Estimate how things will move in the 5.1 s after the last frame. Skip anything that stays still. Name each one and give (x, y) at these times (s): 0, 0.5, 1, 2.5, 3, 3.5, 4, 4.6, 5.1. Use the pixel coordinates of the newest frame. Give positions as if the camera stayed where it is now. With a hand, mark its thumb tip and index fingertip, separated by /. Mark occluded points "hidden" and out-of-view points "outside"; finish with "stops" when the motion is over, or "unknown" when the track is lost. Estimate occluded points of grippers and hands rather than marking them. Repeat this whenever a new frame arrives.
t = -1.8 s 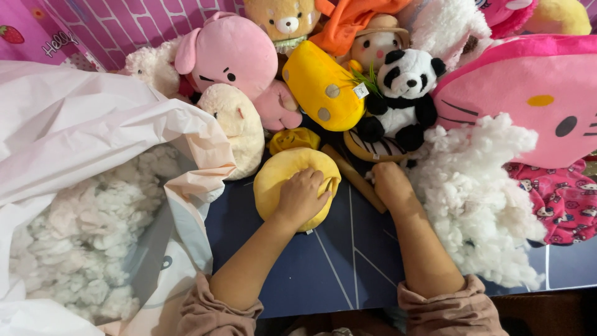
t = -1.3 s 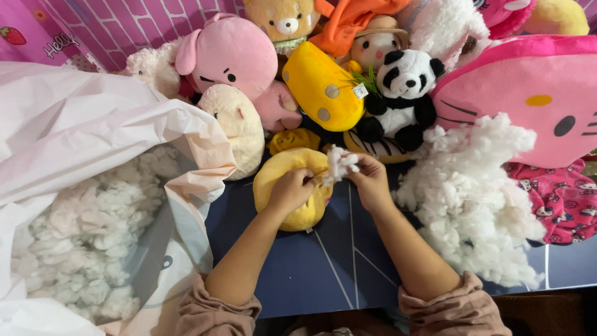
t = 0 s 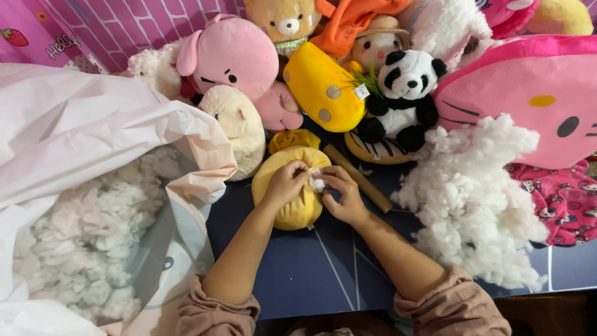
round yellow plush toy: (291, 188) (290, 189) (305, 191) (297, 192) stops
small tuft of white stuffing: (317, 181) (328, 173) (319, 178) (314, 186) (320, 189) (317, 180) (319, 189) (319, 184) hidden
right hand: (323, 190)/(315, 178) (333, 175)/(338, 155) (321, 183)/(319, 184) (324, 198)/(326, 201) (308, 204)/(314, 179) (321, 184)/(321, 183) (322, 200)/(317, 185) (318, 186)/(316, 174) (317, 200)/(315, 196)

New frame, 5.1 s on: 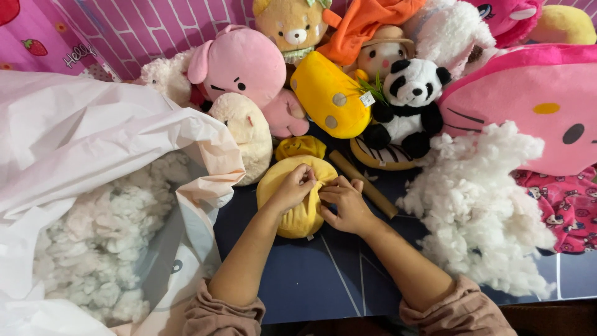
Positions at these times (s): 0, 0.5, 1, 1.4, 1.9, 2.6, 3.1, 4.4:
round yellow plush toy: (298, 196) (298, 196) (298, 196) (298, 196) (301, 200) (308, 194) (316, 199) (320, 195)
left hand: (314, 182)/(312, 178) (333, 198)/(323, 188) (330, 197)/(324, 196) (327, 195)/(324, 193) (334, 216)/(334, 210) (327, 189)/(317, 193) (337, 200)/(327, 202) (333, 194)/(326, 197)
right hand: (321, 206)/(319, 202) (373, 173)/(355, 170) (369, 173)/(365, 172) (331, 196)/(330, 191) (329, 197)/(325, 160) (344, 194)/(338, 151) (341, 186)/(352, 165) (342, 176)/(343, 171)

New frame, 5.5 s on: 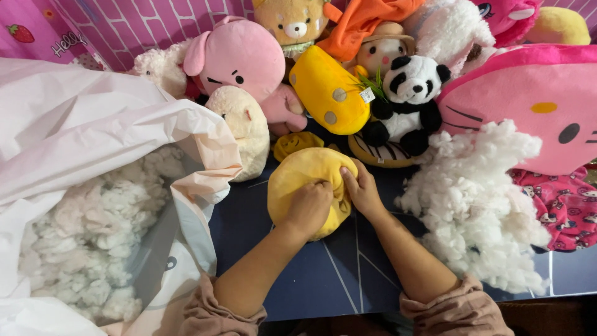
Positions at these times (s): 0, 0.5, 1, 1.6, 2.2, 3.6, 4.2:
round yellow plush toy: (311, 192) (305, 188) (301, 190) (297, 192) (295, 194) stops
large clump of white stuffing: hidden hidden hidden hidden hidden (354, 176) (334, 194)
left hand: (325, 195)/(324, 196) (323, 180)/(311, 183) (338, 193)/(325, 185) (327, 191)/(315, 188) (323, 187)/(319, 183) (326, 183)/(321, 182) (323, 187)/(320, 184)
right hand: (344, 167)/(345, 159) (336, 191)/(344, 160) (339, 180)/(337, 167) (338, 189)/(332, 170) (342, 186)/(333, 170) (373, 169)/(356, 159) (340, 176)/(344, 148)

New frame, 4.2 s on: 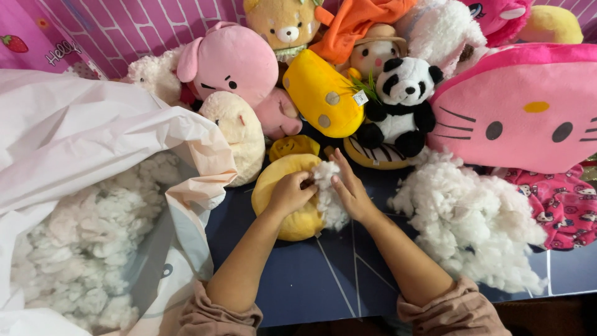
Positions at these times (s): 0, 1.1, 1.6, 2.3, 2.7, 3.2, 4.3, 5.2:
large clump of white stuffing: (329, 194) (341, 204) (338, 209) (334, 212) (335, 216) (339, 218) (329, 213) (330, 221)
left hand: (319, 188)/(316, 185) (323, 188)/(320, 187) (320, 188)/(319, 186) (315, 186)/(318, 185) (318, 190)/(320, 187) (326, 201)/(325, 198) (308, 190)/(303, 187) (307, 205)/(313, 190)
right hand: (334, 176)/(338, 149) (340, 194)/(336, 170) (319, 192)/(324, 182) (319, 199)/(322, 186) (314, 205)/(317, 189) (333, 197)/(331, 182) (315, 195)/(323, 189) (312, 205)/(322, 177)

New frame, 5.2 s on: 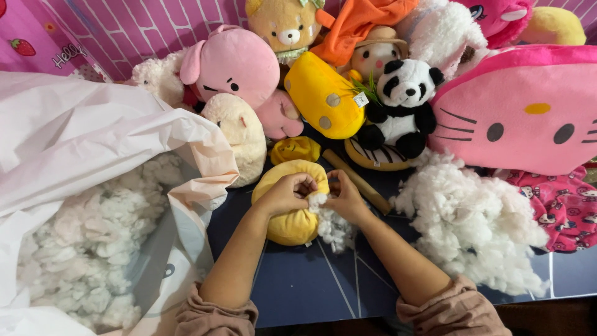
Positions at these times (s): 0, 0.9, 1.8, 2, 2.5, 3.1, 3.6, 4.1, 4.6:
large clump of white stuffing: (333, 221) (332, 216) (329, 218) (335, 219) (342, 228) (336, 215) (342, 227) (330, 207) (333, 220)
left hand: (310, 206)/(315, 191) (313, 191)/(307, 185) (313, 186)/(314, 186) (319, 191)/(320, 192) (325, 198)/(325, 197) (315, 185)/(315, 186) (334, 202)/(334, 203) (309, 174)/(308, 178) (316, 184)/(316, 185)
right hand: (314, 205)/(325, 177) (319, 200)/(321, 190) (317, 197)/(320, 192) (323, 196)/(333, 190) (321, 201)/(331, 168) (323, 197)/(327, 191) (330, 196)/(335, 169) (318, 208)/(307, 190) (321, 194)/(320, 194)

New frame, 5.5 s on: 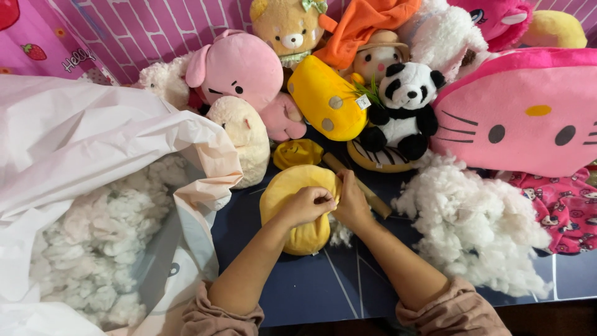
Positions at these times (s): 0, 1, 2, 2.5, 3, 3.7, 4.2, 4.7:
round yellow plush toy: (299, 209) (295, 201) (296, 195) (296, 198) (295, 199) (298, 201) (299, 202) (306, 204)
large clump of white stuffing: (340, 233) (334, 209) (337, 192) (336, 191) (326, 202) (325, 195) (330, 203) hidden
left hand: (335, 209)/(333, 208) (322, 186)/(322, 186) (314, 175)/(314, 177) (321, 181)/(320, 182) (317, 177)/(316, 179) (322, 181)/(321, 183) (324, 186)/(323, 187) (336, 194)/(336, 196)
right hand: (326, 203)/(337, 177) (320, 199)/(327, 193) (332, 194)/(343, 167) (338, 194)/(338, 178) (324, 212)/(314, 194) (327, 198)/(325, 195) (328, 198)/(327, 194) (334, 196)/(341, 199)

